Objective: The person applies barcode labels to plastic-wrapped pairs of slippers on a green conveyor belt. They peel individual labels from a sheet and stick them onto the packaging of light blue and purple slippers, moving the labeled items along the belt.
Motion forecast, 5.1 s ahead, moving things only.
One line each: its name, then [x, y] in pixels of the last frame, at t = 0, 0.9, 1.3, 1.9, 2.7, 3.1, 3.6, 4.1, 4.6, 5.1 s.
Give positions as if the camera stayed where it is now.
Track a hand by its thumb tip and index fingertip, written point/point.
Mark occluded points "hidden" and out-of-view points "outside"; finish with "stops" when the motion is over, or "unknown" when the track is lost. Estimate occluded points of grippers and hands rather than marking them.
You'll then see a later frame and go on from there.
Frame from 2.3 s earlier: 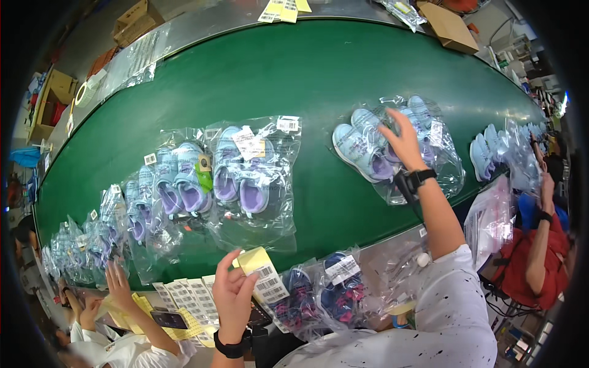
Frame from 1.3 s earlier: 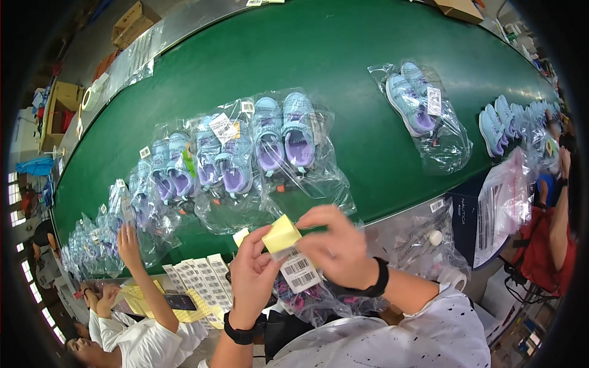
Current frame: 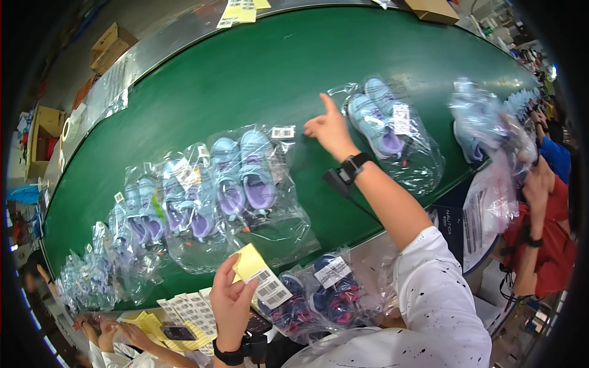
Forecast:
bagged light blue shoes with white tag: [385, 127] [297, 152] [301, 141] stops
bagged light blue shoes: hidden [423, 121] [423, 121] [423, 121] [423, 121] [415, 122] [356, 143] [361, 138] stops
short yellow barcode label strip: [260, 275] [281, 273] [300, 270] [296, 254] [307, 241] [312, 246] [335, 247] [351, 247] [353, 238] [353, 224]
white barcode label: hidden hidden [303, 264] [370, 76] [362, 88] [366, 96] [366, 96] [366, 96] [366, 96] hidden
white barcode label: hidden hidden hidden hidden hidden hidden hidden [368, 238] [366, 226] [369, 212]
left hand: [254, 283]/[236, 256] [271, 272]/[267, 256] [288, 268]/[286, 253] [292, 259]/[277, 237] [304, 246]/[289, 224] [307, 250]/[293, 230] [332, 248]/[324, 233] [345, 251]/[341, 236] [348, 243]/[341, 227] [352, 235]/[341, 214]
right hand: [311, 120]/[312, 111] [321, 187]/[320, 160] [310, 257]/[308, 250] [333, 104]/[344, 90] [334, 101]/[335, 102] [419, 103]/[423, 88] [372, 141]/[379, 123] [364, 237]/[363, 231] [365, 223]/[365, 215] [364, 220]/[368, 217]

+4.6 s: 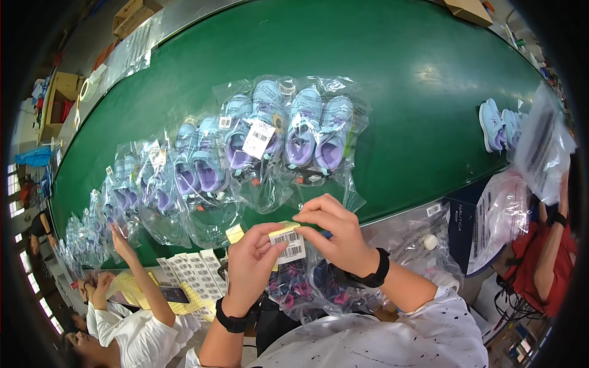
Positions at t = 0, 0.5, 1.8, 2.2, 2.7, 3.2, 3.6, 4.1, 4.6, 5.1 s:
bagged light blue shoes: hidden hidden [433, 117] [422, 116] [365, 121] [330, 115] stops
short yellow barcode label strip: [287, 242] [293, 227] [312, 217] [313, 223] [327, 217] [329, 205] [323, 193] [319, 176] [312, 175] [319, 183]
white barcode label: [285, 237] [290, 226] [355, 97] [307, 71] stops
white barcode label: hidden hidden [319, 227] [322, 233] [331, 221] [337, 211] [328, 199] [362, 116] [378, 69] [349, 72]
left hand: [283, 245]/[280, 227] [292, 237]/[286, 213] [313, 230]/[302, 203] [314, 234]/[302, 207] [325, 223]/[322, 208] [326, 215]/[324, 199] [320, 201]/[318, 188] [322, 189]/[312, 171] [313, 188]/[304, 167] [324, 195]/[313, 176]
right hand: [302, 229]/[302, 221] [305, 224]/[308, 223] [357, 95]/[362, 95] [435, 103]/[442, 87] [374, 138]/[389, 116] [345, 206]/[344, 196] [336, 196]/[339, 189] [334, 185]/[337, 178] [383, 71]/[383, 71] [351, 70]/[351, 72]

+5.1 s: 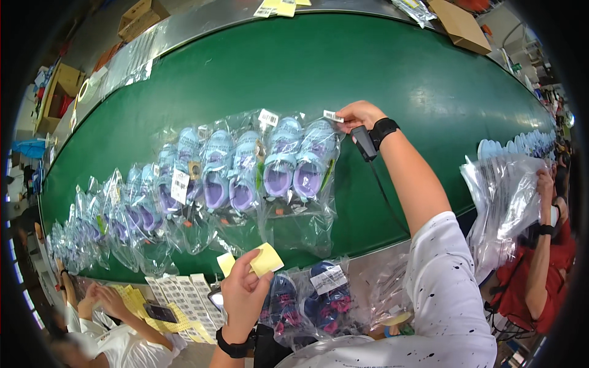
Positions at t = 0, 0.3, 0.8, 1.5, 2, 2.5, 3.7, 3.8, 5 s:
short yellow barcode label strip: [265, 260] [265, 314] [227, 355] hidden hidden hidden hidden hidden hidden
long yellow backing strip: hidden hidden hidden [393, 317] [401, 314] [406, 334] outside outside outside
left hand: [269, 275]/[259, 252] [265, 318]/[265, 314] [252, 351]/[250, 352] [266, 340]/[263, 331] [363, 331]/[369, 313] [382, 348]/[379, 346] outside outside outside/[405, 366]
right hand: [334, 113]/[336, 115] [342, 115]/[349, 97] [368, 259]/[370, 243] [380, 335]/[379, 334] [378, 320]/[379, 315] [406, 336]/[400, 332] [407, 354]/[411, 347] [407, 357]/[412, 350] outside

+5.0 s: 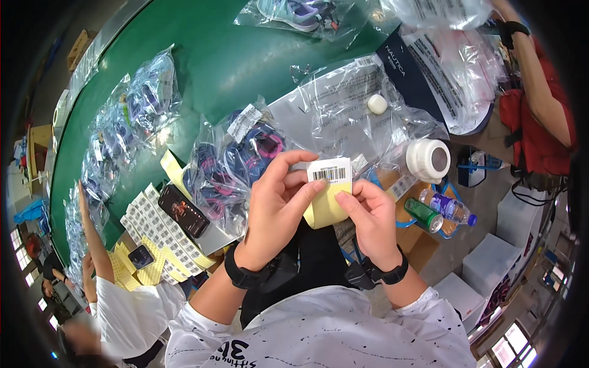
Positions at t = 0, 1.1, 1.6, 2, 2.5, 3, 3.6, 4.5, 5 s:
long yellow backing strip: [327, 198] [256, 74] [216, 235] [219, 215] [204, 228] [218, 223] [210, 247] [212, 194] [260, 278]
long barcode label strip: [329, 166] [334, 136] [319, 127] stops
white barcode label: [329, 173] [202, 9] [218, 220] [219, 217] [180, 247] [192, 235] [190, 87] [227, 120] [223, 121]
left hand: [320, 182]/[313, 156] [187, 32]/[190, 34] [214, 213]/[208, 181] [176, 217]/[160, 197] [198, 240]/[193, 228] [219, 230]/[212, 211] [206, 243]/[209, 239] [249, 191]/[220, 168] [256, 292]/[256, 296]
right hand: [339, 192]/[339, 200] [337, 114]/[315, 129] [312, 109]/[318, 93] [233, 211]/[231, 219] [212, 232]/[206, 223] [224, 219]/[215, 218] [227, 110]/[224, 80] [246, 107]/[250, 105] [245, 113]/[233, 91]

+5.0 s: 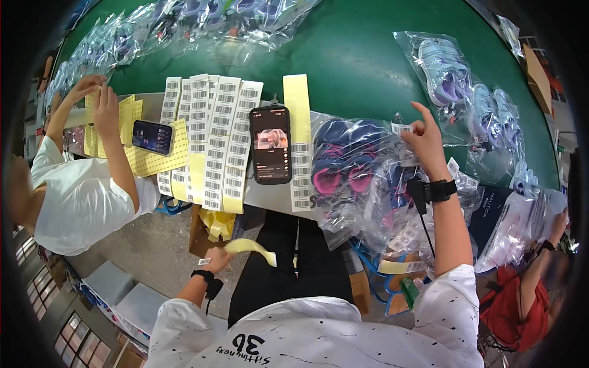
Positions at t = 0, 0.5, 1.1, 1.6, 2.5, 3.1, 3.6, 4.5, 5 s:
long yellow backing strip: [248, 247] [225, 223] hidden hidden hidden hidden hidden hidden hidden
long barcode label strip: [440, 204] [440, 204] [450, 199] [455, 208] [435, 218] [437, 214] [432, 220] [431, 207] [455, 177]
white barcode label: hidden hidden hidden hidden hidden hidden hidden [466, 210] [463, 180]
left hand: [233, 255]/[227, 256] [217, 227]/[207, 213] [440, 222]/[437, 218] [450, 182]/[443, 179] [461, 187]/[461, 183] [459, 186]/[461, 183] [465, 190]/[460, 185] [454, 171]/[449, 164] [346, 221]/[359, 204]
right hand: [404, 134]/[410, 108] [453, 192]/[457, 191] [436, 183]/[446, 188] [447, 190]/[457, 192] [464, 197]/[465, 193] [464, 195]/[466, 191] [463, 196]/[465, 194] [460, 214]/[463, 213] [400, 205]/[421, 170]

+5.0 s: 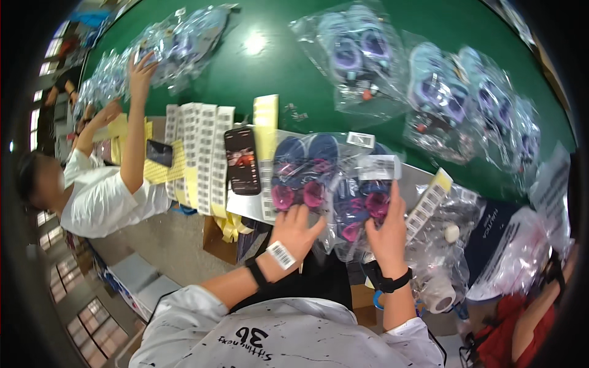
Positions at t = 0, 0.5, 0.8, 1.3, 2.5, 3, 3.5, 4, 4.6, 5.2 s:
bagged light blue shoes: [354, 48] [354, 48] [354, 48] [354, 48] [354, 48] [354, 48] [354, 48] [354, 48] [354, 48] [385, 17]
bagged navy and pink shoes: [304, 175] [233, 166] [241, 16] [232, 45] [212, 45] stops
bagged navy and pink shoes with white tag: [365, 201] [370, 188] [285, 76] [319, 40] [263, 13] [277, 18] [258, 16] [263, 19] [262, 19] [228, 18]
white barcode label: [439, 193] [383, 121] hidden hidden [275, 58] outside outside outside [306, 8] outside
left hand: [310, 233]/[323, 217] [193, 194]/[183, 186] [198, 20]/[206, 5] [223, 69]/[227, 62] [274, 93]/[271, 92] [289, 70]/[301, 44] [258, 60]/[268, 31] [275, 53]/[283, 26] [271, 54]/[281, 27] [240, 42]/[235, 20]
right hand: [373, 220]/[396, 182] [404, 210]/[426, 158] [303, 61]/[331, 33] [336, 44]/[382, 37] [294, 63]/[299, 62] [360, 28]/[364, 18] [293, 16]/outside [343, 17]/[358, 12] [324, 23]/[323, 26] [382, 19]/[395, 5]

